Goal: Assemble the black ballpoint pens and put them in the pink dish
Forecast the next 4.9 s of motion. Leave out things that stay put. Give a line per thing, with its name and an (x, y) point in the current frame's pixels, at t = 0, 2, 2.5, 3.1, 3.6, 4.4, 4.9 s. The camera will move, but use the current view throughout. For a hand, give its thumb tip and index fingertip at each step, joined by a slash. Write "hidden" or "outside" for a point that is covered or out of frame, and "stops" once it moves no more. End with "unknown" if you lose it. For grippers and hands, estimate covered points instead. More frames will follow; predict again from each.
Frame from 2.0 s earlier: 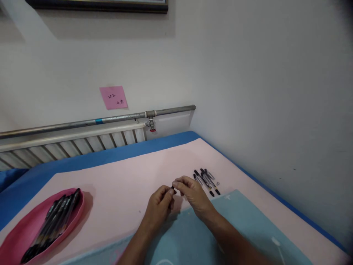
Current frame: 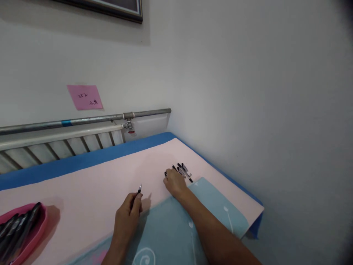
clear pen barrel with black grip: hidden hidden (163, 176) (124, 180) (140, 187) (144, 190) (144, 191)
thin black ink refill: hidden hidden (158, 192) (151, 197) (164, 158) (162, 163) (162, 164)
left hand: (142, 195)/(142, 200) (74, 195)/(72, 191) (153, 182)/(153, 182) (127, 177)/(130, 176) (140, 181)/(145, 182) (148, 184)/(151, 184) (147, 184)/(150, 185)
right hand: (165, 177)/(163, 174) (178, 176)/(175, 176) (169, 185)/(166, 181) (160, 186)/(155, 189) (161, 168)/(160, 168) (157, 169)/(157, 170) (158, 169)/(157, 170)

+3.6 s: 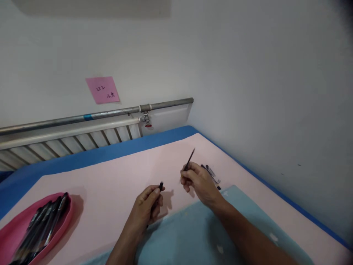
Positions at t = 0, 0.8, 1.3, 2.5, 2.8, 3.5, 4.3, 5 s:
clear pen barrel with black grip: (158, 194) (163, 201) (163, 201) (167, 202) (174, 205) (174, 204) (173, 202) (173, 200)
thin black ink refill: (188, 162) (186, 170) (186, 170) (173, 189) (181, 192) hidden hidden hidden
small silver pen tip: hidden hidden hidden hidden (184, 184) (180, 191) (178, 192) (176, 192)
left hand: (159, 188)/(164, 187) (168, 194)/(171, 191) (166, 194)/(170, 192) (169, 194)/(174, 193) (178, 199)/(181, 199) (176, 197)/(182, 200) (175, 197)/(180, 201) (174, 197)/(178, 201)
right hand: (183, 173)/(182, 174) (180, 176)/(180, 177) (180, 177)/(180, 178) (203, 182)/(199, 183) (184, 185)/(182, 183) (180, 192)/(180, 191) (177, 192)/(176, 193) (178, 191)/(175, 192)

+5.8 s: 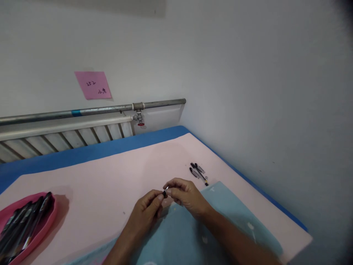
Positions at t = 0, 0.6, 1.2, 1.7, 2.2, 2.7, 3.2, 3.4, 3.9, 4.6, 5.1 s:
clear pen barrel with black grip: (163, 197) (158, 194) (159, 195) (161, 195) (159, 196) (157, 195) (1, 218) hidden hidden hidden hidden
clear pen barrel with black grip: (200, 175) (200, 175) (200, 175) (200, 175) (200, 175) (200, 175) (200, 175) (200, 175) (200, 175) (186, 174) (155, 178)
clear and black pen cap: (194, 173) (191, 168) (180, 175) (172, 177) (173, 178) (163, 187) outside hidden hidden hidden hidden
left hand: (163, 194)/(168, 198) (161, 196)/(163, 198) (161, 195)/(164, 201) (162, 195)/(166, 201) (162, 195)/(166, 198) (161, 195)/(164, 193) (17, 214)/(24, 208) (5, 222)/(11, 222) (146, 188)/(145, 182) (162, 198)/(164, 195) (144, 188)/(146, 186)
right hand: (167, 190)/(164, 188) (189, 171)/(187, 168) (181, 177)/(179, 173) (172, 179)/(174, 174) (174, 178)/(176, 178) (163, 189)/(163, 192) (160, 191)/(159, 190) (167, 188)/(165, 189) (213, 174)/(209, 175) (191, 181)/(191, 181) (165, 185)/(164, 183)

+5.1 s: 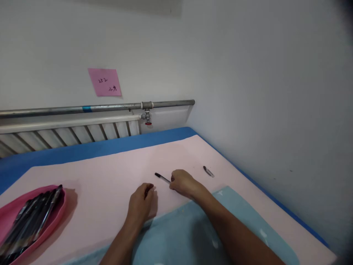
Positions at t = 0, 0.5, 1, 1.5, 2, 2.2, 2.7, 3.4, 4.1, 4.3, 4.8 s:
clear pen barrel with black grip: (164, 179) (162, 181) (162, 181) (150, 185) (156, 187) (158, 188) (158, 188) (159, 191) (156, 188) (159, 190) (161, 193)
thin black ink refill: hidden (164, 184) (163, 183) (161, 172) (184, 162) (181, 164) (182, 165) (169, 177) (161, 181) (164, 183) (167, 186)
small silver pen tip: hidden hidden hidden hidden hidden hidden hidden (176, 184) (171, 176) (168, 178) (169, 183)
left hand: (153, 188)/(155, 187) (156, 187)/(157, 189) (157, 186)/(158, 191) (148, 179)/(150, 179) (159, 188)/(161, 179) (159, 188)/(162, 181) (159, 187)/(162, 185) (161, 190)/(164, 189) (158, 187)/(161, 185) (160, 189)/(163, 189) (163, 192)/(166, 192)
right hand: (174, 186)/(172, 184) (172, 190)/(170, 187) (171, 187)/(169, 186) (163, 182)/(164, 185) (175, 166)/(175, 169) (173, 168)/(172, 170) (173, 169)/(172, 172) (175, 169)/(172, 169) (173, 177)/(171, 179) (172, 177)/(167, 178) (171, 183)/(169, 183)

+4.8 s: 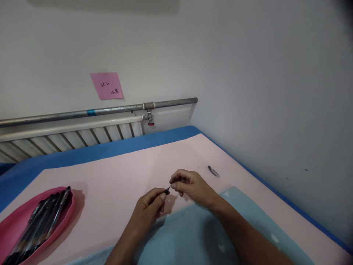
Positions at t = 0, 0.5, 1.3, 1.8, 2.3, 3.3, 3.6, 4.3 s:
clear pen barrel with black grip: (164, 194) (165, 197) (161, 196) (161, 195) (161, 194) (162, 195) (163, 196) (156, 188)
small silver pen tip: (171, 185) (171, 190) (166, 188) (166, 187) (165, 187) (166, 190) (167, 188) (160, 181)
left hand: (165, 194)/(168, 194) (166, 196)/(170, 197) (164, 192)/(168, 196) (162, 193)/(165, 198) (161, 192)/(166, 197) (164, 193)/(166, 197) (164, 193)/(166, 197) (159, 188)/(160, 194)
right hand: (173, 185)/(172, 184) (174, 191)/(169, 185) (167, 189)/(165, 190) (163, 189)/(164, 192) (166, 184)/(166, 186) (165, 187)/(165, 188) (167, 189)/(164, 188) (211, 166)/(209, 167)

